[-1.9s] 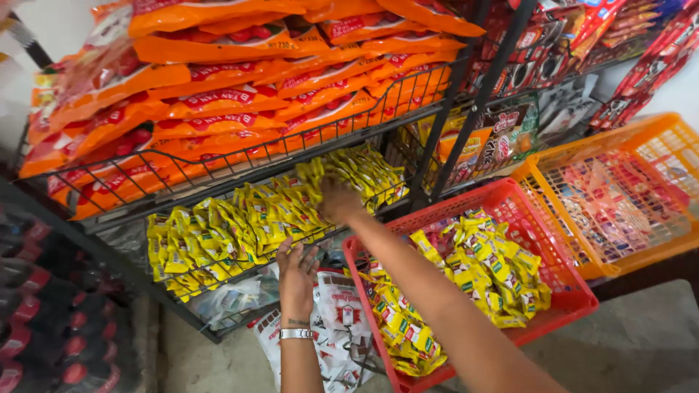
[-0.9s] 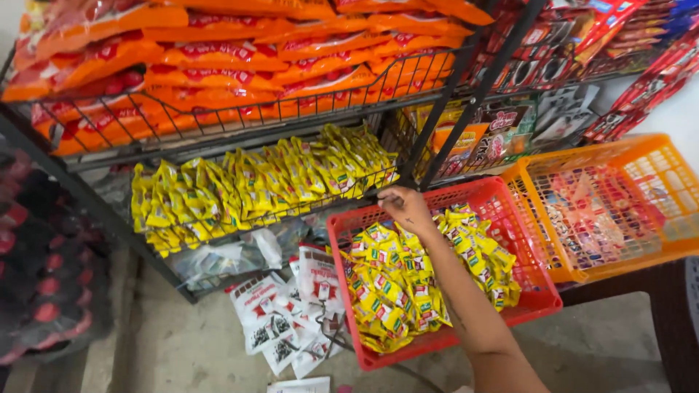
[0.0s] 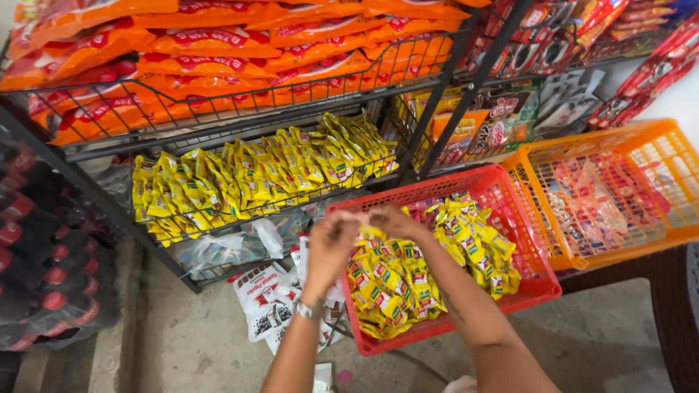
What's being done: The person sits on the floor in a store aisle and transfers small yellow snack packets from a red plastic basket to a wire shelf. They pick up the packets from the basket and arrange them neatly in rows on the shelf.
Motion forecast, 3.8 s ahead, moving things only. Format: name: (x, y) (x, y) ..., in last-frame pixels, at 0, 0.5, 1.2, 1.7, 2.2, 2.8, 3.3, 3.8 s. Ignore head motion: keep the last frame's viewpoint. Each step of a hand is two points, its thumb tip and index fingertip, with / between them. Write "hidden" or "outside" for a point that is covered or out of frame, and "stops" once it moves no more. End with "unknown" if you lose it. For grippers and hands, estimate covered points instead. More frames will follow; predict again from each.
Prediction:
small bunch of yellow packet strips: (366, 226) (314, 241) (318, 237) (325, 227) (288, 155) (277, 164) hidden hidden
left hand: (359, 223)/(363, 224) (304, 222)/(314, 221) (305, 217)/(318, 212) (308, 215)/(320, 213) (243, 214)/(257, 197) (295, 214)/(307, 203) (286, 213)/(299, 205) (305, 214)/(315, 209)
right hand: (366, 224)/(366, 225) (354, 233)/(350, 228) (359, 209)/(354, 214) (318, 228)/(321, 214) (279, 166)/(292, 139) (370, 240)/(374, 236) (364, 284)/(369, 262) (358, 267)/(359, 260)

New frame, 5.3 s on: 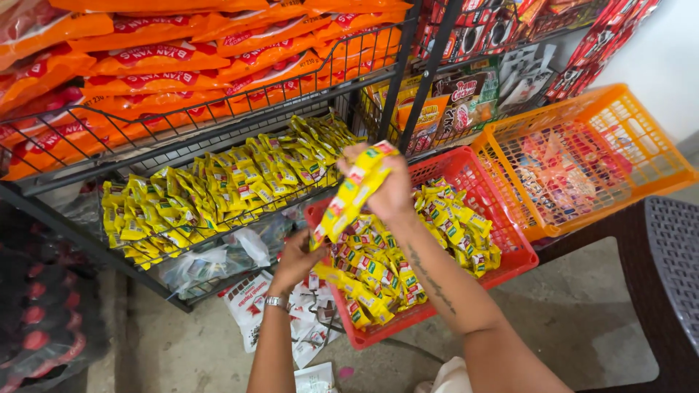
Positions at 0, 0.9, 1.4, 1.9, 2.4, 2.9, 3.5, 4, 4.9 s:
long yellow packet strip: (349, 199) (322, 227) (315, 213) (286, 227) (287, 219) (346, 115) (342, 124) stops
long yellow packet strip: hidden hidden hidden hidden hidden hidden hidden (354, 238) (283, 216)
left hand: (326, 249)/(325, 234) (282, 225)/(279, 214) (293, 229)/(291, 207) (277, 218)/(293, 213) (258, 218)/(268, 214) (264, 212)/(275, 203) (289, 210)/(294, 201) (308, 218)/(309, 205) (251, 219)/(258, 197)
right hand: (379, 156)/(363, 152) (351, 189)/(351, 173) (312, 209)/(319, 186) (288, 220)/(286, 188) (299, 205)/(283, 228) (351, 127)/(353, 113) (371, 187)/(369, 186) (354, 244)/(355, 232) (331, 236)/(323, 213)

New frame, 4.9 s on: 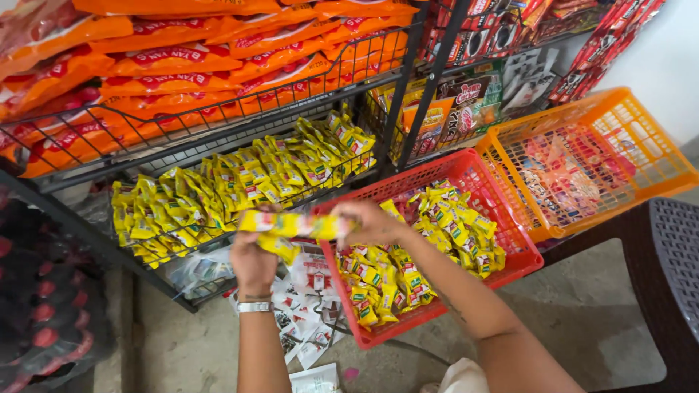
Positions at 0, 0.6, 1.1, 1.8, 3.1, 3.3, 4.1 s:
long yellow packet strip: (289, 227) (278, 259) (321, 238) (280, 240) (325, 134) (318, 136) (318, 136)
left hand: (257, 230)/(263, 207) (208, 239)/(216, 221) (309, 228)/(309, 211) (264, 217)/(252, 220) (280, 215)/(292, 200) (286, 216)/(296, 203) (355, 247)/(347, 215)
right hand: (339, 247)/(330, 223) (338, 231)/(327, 208) (325, 222)/(309, 207) (290, 274)/(284, 216) (340, 164)/(344, 141) (364, 209)/(367, 202) (350, 227)/(335, 212)

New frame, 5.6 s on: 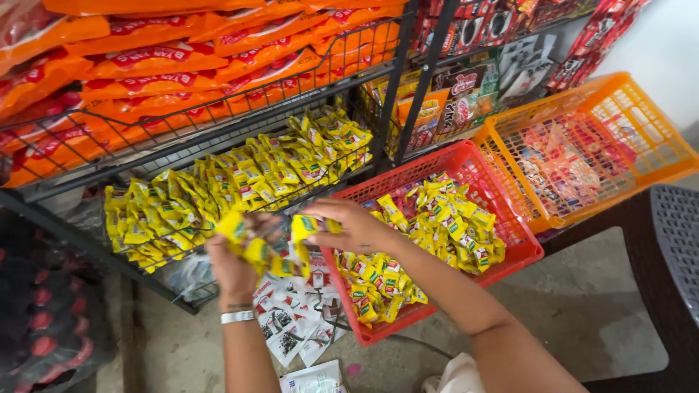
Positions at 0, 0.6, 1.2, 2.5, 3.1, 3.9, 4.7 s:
long yellow packet strip: (273, 249) (319, 241) (273, 238) (323, 138) (323, 138) hidden hidden
long yellow packet strip: hidden hidden hidden hidden (410, 249) (343, 209) (256, 246)
left hand: (217, 229)/(249, 221) (341, 242)/(332, 221) (267, 217)/(253, 213) (287, 214)/(289, 197) (316, 215)/(319, 201) (325, 243)/(318, 234) (167, 248)/(167, 234)
right hand: (312, 244)/(306, 218) (320, 223)/(305, 200) (290, 280)/(284, 222) (356, 189)/(350, 181) (403, 255)/(402, 246) (380, 168)/(383, 171) (359, 261)/(344, 242)

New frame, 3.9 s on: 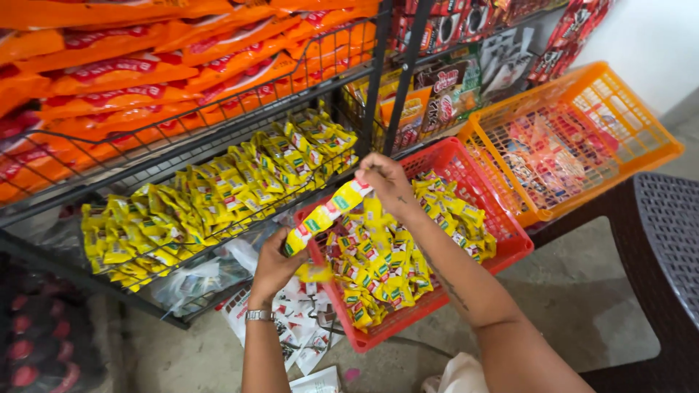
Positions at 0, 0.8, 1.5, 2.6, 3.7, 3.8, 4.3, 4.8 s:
long yellow packet strip: (325, 216) (238, 259) (283, 232) (301, 240) (246, 164) (247, 160) stops
left hand: (310, 250)/(303, 242) (144, 268)/(144, 253) (278, 229)/(276, 214) (302, 231)/(296, 220) (239, 235)/(215, 212) (233, 238)/(211, 217) (320, 225)/(310, 202) (349, 221)/(342, 198)
right hand: (360, 172)/(364, 176) (347, 265)/(331, 247) (286, 224)/(280, 200) (301, 230)/(290, 204) (242, 176)/(247, 146) (243, 180)/(249, 151) (343, 197)/(340, 191) (415, 247)/(405, 232)

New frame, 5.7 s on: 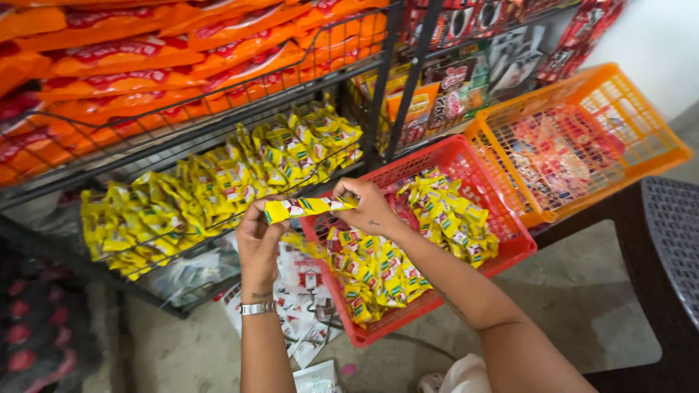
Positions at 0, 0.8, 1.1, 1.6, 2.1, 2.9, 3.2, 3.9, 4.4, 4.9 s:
long yellow packet strip: (306, 210) (218, 258) (249, 260) (288, 247) (311, 253) (372, 197) (363, 201) (303, 237) (285, 239) (254, 243)
left hand: (283, 221)/(277, 206) (112, 260)/(92, 252) (181, 245)/(143, 215) (295, 234)/(248, 185) (313, 236)/(306, 206) (326, 263)/(319, 243) (276, 255)/(271, 244) (304, 234)/(291, 209) (277, 226)/(256, 207) (214, 237)/(217, 228)
right hand: (333, 211)/(340, 202) (331, 270)/(326, 262) (312, 238)/(307, 220) (310, 242)/(278, 208) (311, 207)/(308, 194) (448, 132)/(421, 137) (473, 144)/(441, 142) (300, 205)/(292, 189) (299, 218)/(269, 231) (263, 228)/(253, 248)

